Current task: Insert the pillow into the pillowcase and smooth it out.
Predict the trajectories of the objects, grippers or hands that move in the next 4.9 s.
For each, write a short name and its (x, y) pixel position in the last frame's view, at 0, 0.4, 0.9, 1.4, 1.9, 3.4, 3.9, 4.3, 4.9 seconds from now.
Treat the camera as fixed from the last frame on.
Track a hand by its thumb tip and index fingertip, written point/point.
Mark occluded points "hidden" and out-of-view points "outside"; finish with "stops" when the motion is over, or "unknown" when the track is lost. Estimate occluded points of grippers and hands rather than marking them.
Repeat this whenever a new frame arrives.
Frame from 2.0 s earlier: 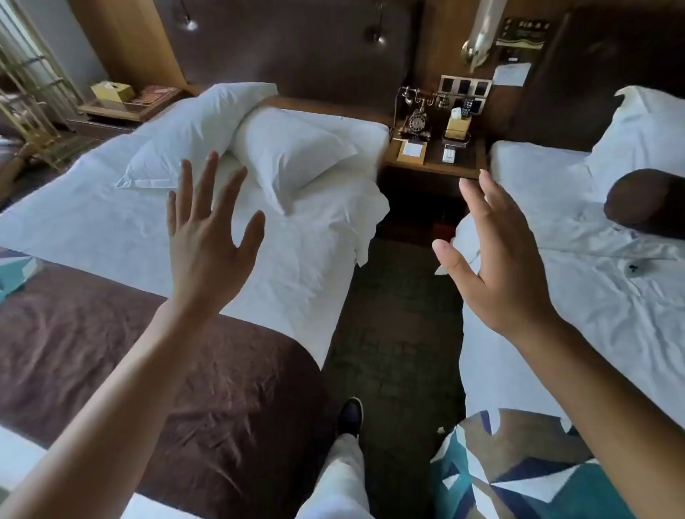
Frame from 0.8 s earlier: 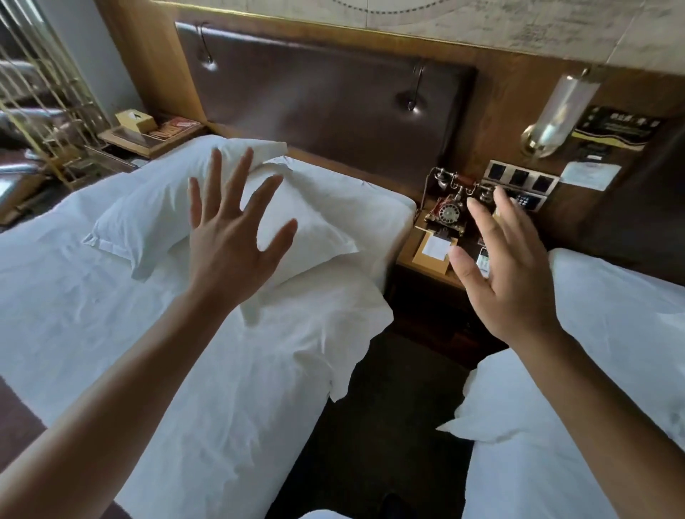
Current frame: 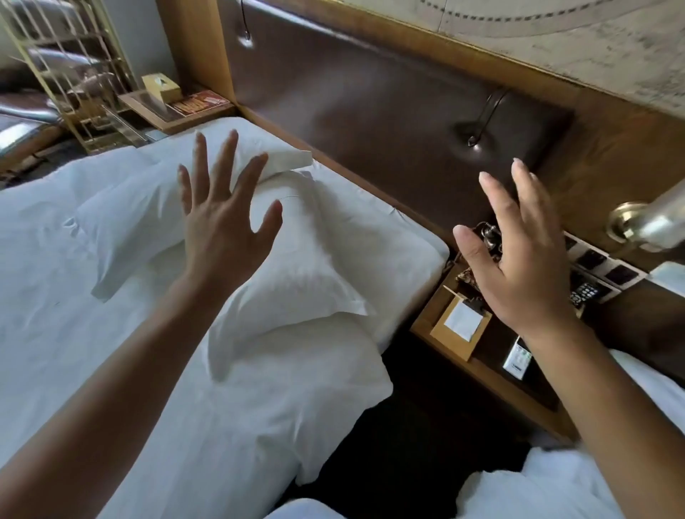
white pillow: (287, 262) (287, 262) (287, 262) (287, 262) (287, 262) (285, 242) (293, 227) (302, 230) (303, 219)
left hand: (273, 199)/(260, 157) (298, 168)/(278, 133) (280, 186)/(248, 156) (240, 237)/(205, 218) (227, 258)/(204, 249) (248, 264)/(242, 274) (263, 218)/(255, 217) (281, 234)/(275, 236) (307, 244)/(300, 244)
right hand: (464, 225)/(489, 175) (426, 174)/(433, 138) (390, 144)/(386, 117) (348, 178)/(348, 152) (323, 210)/(331, 192) (322, 258)/(335, 248) (331, 251)/(338, 248) (340, 242)/(349, 228) (269, 240)/(282, 222)

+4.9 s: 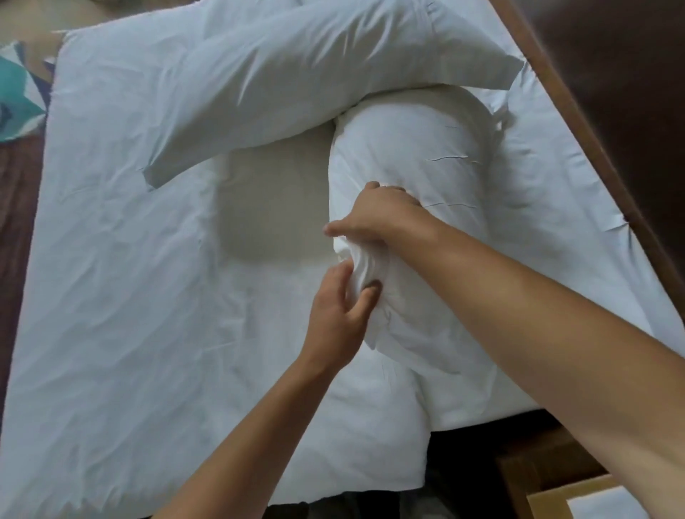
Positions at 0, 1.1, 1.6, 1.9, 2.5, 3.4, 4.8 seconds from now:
white pillow: (420, 203) (446, 217) (463, 224) (468, 213) (482, 276) (482, 288) (601, 244)
left hand: (375, 284)/(368, 269) (444, 147)/(418, 172) (439, 171)/(436, 170) (460, 160)/(459, 159) (490, 213)/(487, 228) (514, 236)/(450, 219) (668, 148)/(639, 153)
right hand: (326, 232)/(378, 195) (477, 255)/(495, 210) (531, 292)/(548, 269) (572, 301)/(560, 264) (643, 355)/(610, 310) (606, 487)/(666, 396) outside

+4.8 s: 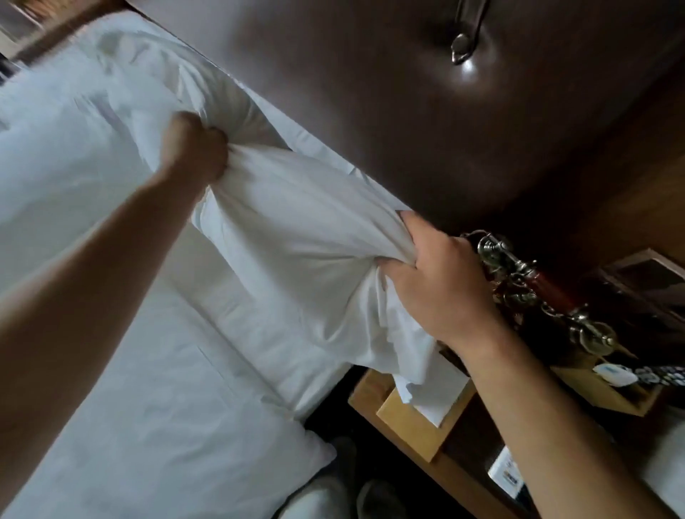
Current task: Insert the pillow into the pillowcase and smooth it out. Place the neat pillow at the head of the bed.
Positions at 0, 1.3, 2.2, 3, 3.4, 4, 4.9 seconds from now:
white pillow: (284, 209) (364, 211) (381, 231) (381, 231) (381, 231) (381, 231) hidden
left hand: (210, 143)/(213, 150) (352, 139)/(339, 158) (366, 137)/(352, 80) unknown
right hand: (384, 259)/(380, 232) (500, 254)/(519, 228) (530, 169)/(564, 105) unknown

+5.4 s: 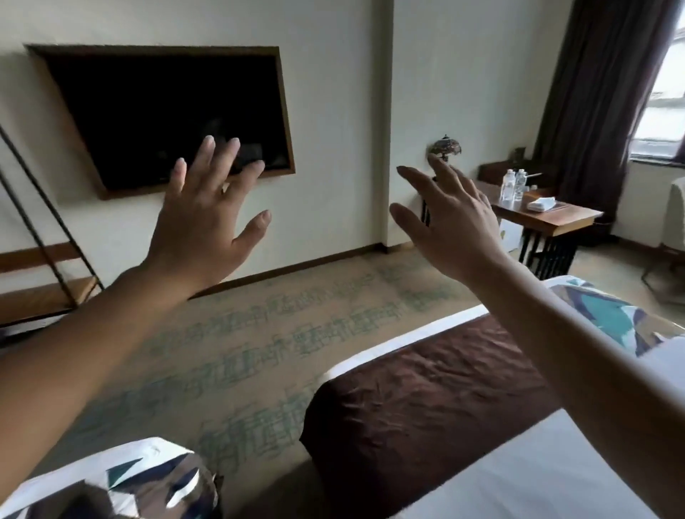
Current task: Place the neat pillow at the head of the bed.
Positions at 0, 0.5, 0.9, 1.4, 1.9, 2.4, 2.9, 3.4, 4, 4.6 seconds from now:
left hand: (262, 210)/(252, 163) (178, 178)/(161, 145) (154, 169)/(143, 145) (171, 160)/(164, 143) (228, 136)/(225, 124) (266, 131)/(267, 118) (329, 132)/(333, 119) (387, 124)/(392, 112) (437, 121)/(443, 110) (494, 126)/(503, 115)
right hand: (395, 205)/(403, 164) (284, 188)/(288, 159) (230, 166)/(236, 142) (235, 156)/(242, 138) (278, 142)/(286, 127) (302, 139)/(310, 123) (352, 137)/(365, 123) (402, 131)/(413, 118) (458, 123)/(473, 114) (512, 127)/(527, 118)

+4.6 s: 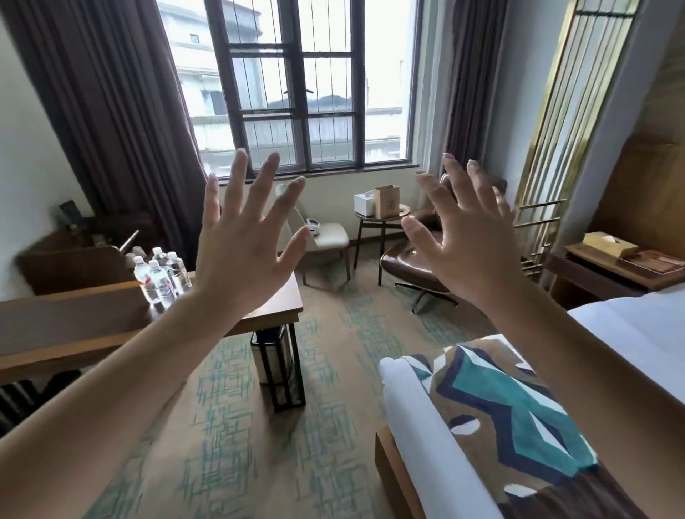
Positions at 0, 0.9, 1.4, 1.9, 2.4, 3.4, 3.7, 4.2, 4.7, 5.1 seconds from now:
left hand: (305, 226)/(293, 178) (308, 152)/(305, 131) (325, 137)/(326, 120) (362, 122)/(362, 107) (414, 129)/(418, 116) (487, 126)/(495, 115) (520, 119)/(529, 108) (589, 127)/(600, 115) (656, 128)/(672, 117) outside
right hand: (410, 218)/(423, 177) (360, 159)/(374, 138) (363, 141)/(378, 126) (398, 129)/(411, 117) (444, 136)/(457, 127) (515, 132)/(533, 123) (548, 130)/(567, 122) (614, 141)/(639, 132) (672, 139)/outside outside

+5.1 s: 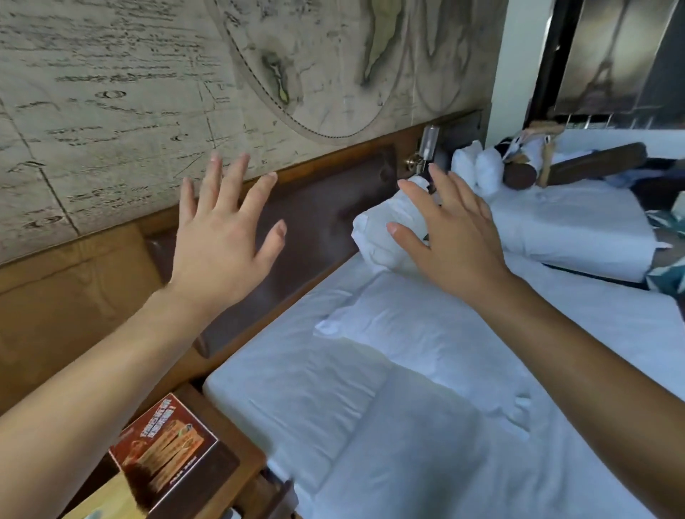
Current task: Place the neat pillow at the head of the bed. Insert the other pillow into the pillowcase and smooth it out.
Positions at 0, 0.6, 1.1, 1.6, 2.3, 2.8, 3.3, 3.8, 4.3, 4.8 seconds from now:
white pillow: (433, 332) (433, 332) (433, 332) (433, 332) (433, 332) (433, 332) (432, 336) (427, 346) (417, 363) (413, 357)
left hand: (279, 220)/(264, 176) (344, 162)/(340, 132) (338, 164)/(343, 138) (384, 209)/(390, 189) (421, 284)/(425, 271) (431, 306)/(432, 294) (438, 314)/(438, 305) (433, 292)/(429, 291) (463, 328)/(452, 333) (454, 319)/(438, 320)
right hand: (395, 222)/(407, 185) (419, 189)/(436, 168) (391, 198)/(416, 183) (421, 237)/(444, 224) (479, 322)/(502, 317) (499, 335)/(523, 348) (485, 343)/(491, 357) (450, 350)/(460, 357) (434, 391)/(447, 417) (482, 339)/(504, 338)

